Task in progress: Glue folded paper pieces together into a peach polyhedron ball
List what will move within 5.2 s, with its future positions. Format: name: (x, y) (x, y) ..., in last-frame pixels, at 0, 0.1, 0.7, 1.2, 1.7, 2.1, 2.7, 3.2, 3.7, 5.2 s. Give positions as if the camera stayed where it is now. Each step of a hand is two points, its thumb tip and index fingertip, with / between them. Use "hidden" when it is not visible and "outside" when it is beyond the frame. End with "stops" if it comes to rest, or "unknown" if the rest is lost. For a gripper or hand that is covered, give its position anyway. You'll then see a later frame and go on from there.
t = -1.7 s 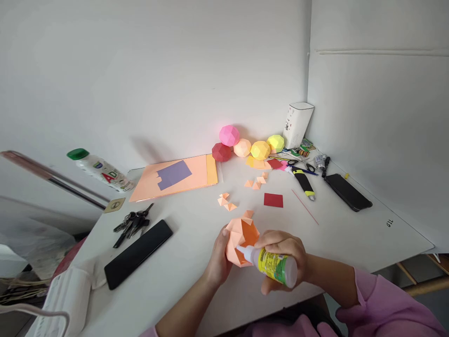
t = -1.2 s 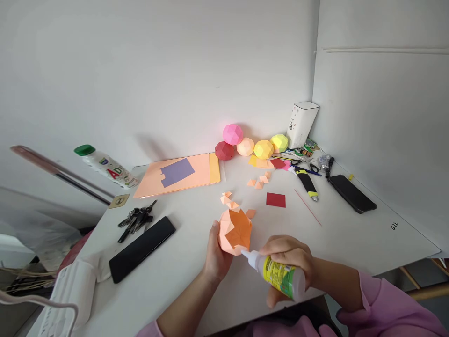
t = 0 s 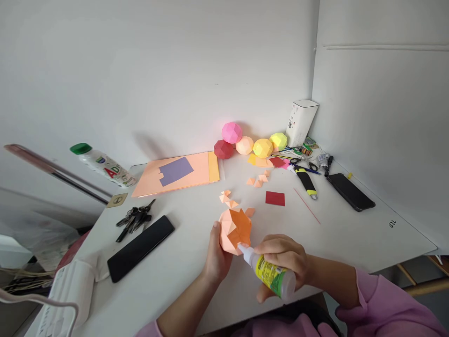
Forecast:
unfinished peach paper polyhedron ball: (235, 231) (235, 231) (232, 231) (228, 240) (229, 238) (232, 232) (236, 232) (234, 233) (233, 232) (240, 238)
glue bottle with yellow-green label: (270, 272) (271, 271) (284, 263) (274, 195) (279, 205) (285, 199) stops
left hand: (218, 219)/(241, 214) (218, 218)/(242, 214) (215, 219)/(237, 214) (215, 249)/(222, 218) (214, 239)/(225, 216) (214, 220)/(241, 216) (219, 219)/(245, 219) (218, 221)/(241, 218) (213, 219)/(238, 215) (226, 220)/(252, 232)
right hand: (256, 306)/(266, 262) (256, 303)/(268, 260) (277, 285)/(283, 246) (269, 201)/(273, 194) (275, 205)/(268, 206) (249, 249)/(240, 248) (245, 248)/(244, 256) (245, 251)/(249, 253) (257, 235)/(256, 245) (258, 239)/(254, 242)

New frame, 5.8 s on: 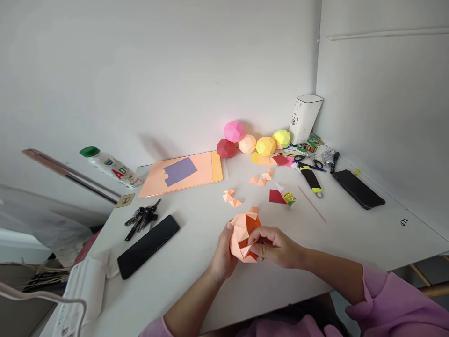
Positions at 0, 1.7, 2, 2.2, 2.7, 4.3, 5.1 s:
right hand: (250, 247)/(250, 249) (249, 244)/(253, 247) (248, 242)/(253, 241) (248, 245)/(257, 241) (248, 249)/(258, 239) (250, 244)/(257, 239) (249, 246)/(252, 243)

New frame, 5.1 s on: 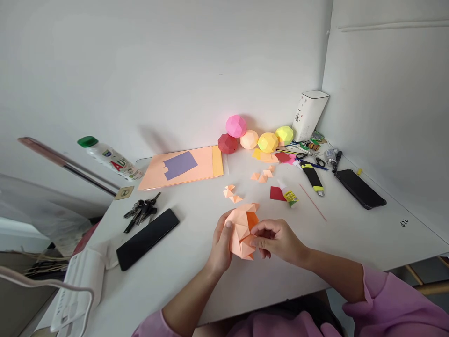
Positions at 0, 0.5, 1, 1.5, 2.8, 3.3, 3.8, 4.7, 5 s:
right hand: (250, 242)/(252, 239) (250, 242)/(252, 240) (250, 240)/(253, 243) (250, 240)/(254, 242) (251, 241)/(257, 240) (252, 235)/(257, 228) (249, 242)/(261, 246) (248, 237)/(256, 242) (248, 235)/(253, 239)

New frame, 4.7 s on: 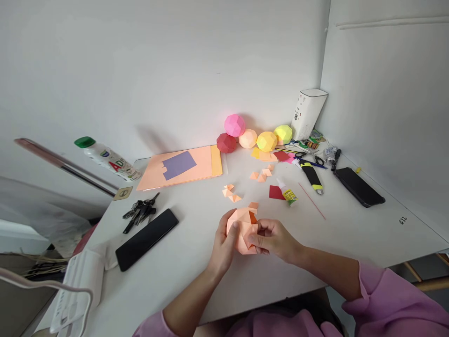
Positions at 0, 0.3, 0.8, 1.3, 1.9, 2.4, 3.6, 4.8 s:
unfinished peach paper polyhedron ball: (243, 231) (244, 232) (246, 235) (245, 234) (244, 233) (242, 232) (248, 227) (219, 209)
right hand: (247, 236)/(255, 242) (247, 234)/(252, 238) (251, 230)/(261, 245) (248, 240)/(255, 246) (246, 242)/(256, 249) (247, 246)/(248, 244) (252, 228)/(254, 236) (250, 207)/(251, 207)

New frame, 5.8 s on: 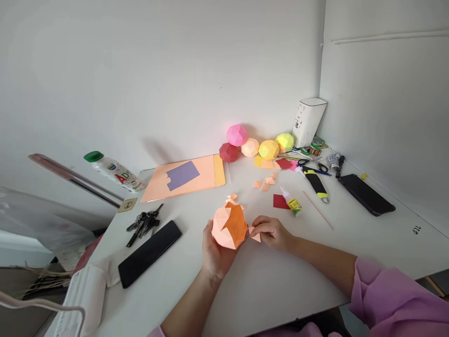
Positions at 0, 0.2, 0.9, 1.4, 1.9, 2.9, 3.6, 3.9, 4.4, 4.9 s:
unfinished peach paper polyhedron ball: (229, 227) (230, 228) (229, 229) (231, 231) (229, 230) (229, 234) (226, 234) (228, 235) (229, 239) (231, 242)
glue bottle with yellow-green label: (293, 204) (293, 204) (293, 204) (293, 204) (293, 204) (291, 201) (284, 204) (279, 208) (279, 218) (280, 223)
small folded peach paper piece: (255, 234) (256, 234) (254, 238) (254, 240) (252, 236) (257, 249) stops
left hand: (214, 217)/(234, 210) (216, 218)/(237, 212) (214, 219)/(235, 214) (218, 219)/(238, 216) (215, 219)/(235, 215) (216, 221)/(236, 216) (214, 221)/(236, 216) (215, 221)/(237, 219) (216, 223)/(241, 220) (218, 224)/(244, 223)
right hand: (260, 231)/(251, 239) (259, 233)/(251, 242) (257, 236)/(249, 243) (258, 236)/(255, 240) (259, 231)/(248, 230) (291, 207)/(289, 203) (282, 224)/(274, 192) (275, 206)/(272, 210) (272, 217)/(271, 222) (274, 229)/(274, 224)

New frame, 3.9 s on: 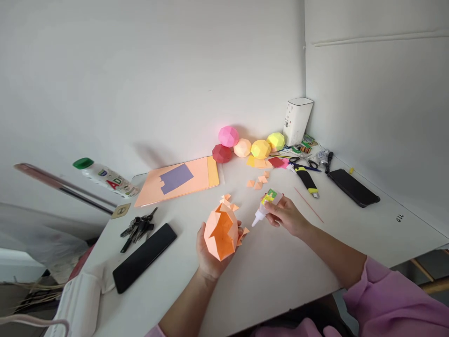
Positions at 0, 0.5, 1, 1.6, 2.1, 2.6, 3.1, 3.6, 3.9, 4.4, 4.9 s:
unfinished peach paper polyhedron ball: (221, 233) (223, 237) (224, 240) (224, 240) (225, 239) (226, 239) (225, 239) (224, 240) (224, 240) (212, 235) (210, 234)
glue bottle with yellow-green label: (267, 204) (267, 213) (268, 218) (269, 219) (270, 219) (270, 219) (271, 215) (269, 216) (268, 217) (265, 212) (263, 216)
left hand: (208, 221)/(230, 217) (209, 222)/(233, 219) (210, 224)/(237, 221) (211, 223)/(237, 220) (212, 223)/(239, 221) (213, 223)/(240, 221) (211, 223)/(237, 221) (211, 223)/(237, 221) (211, 223)/(237, 220) (199, 222)/(223, 214) (197, 222)/(222, 213)
right hand: (265, 203)/(263, 207) (262, 213)/(262, 219) (264, 224)/(265, 220) (264, 230)/(269, 222) (264, 230)/(270, 224) (263, 230)/(269, 223) (266, 223)/(270, 219) (264, 221)/(267, 220) (266, 214)/(262, 222) (269, 210)/(267, 205) (268, 217)/(265, 209)

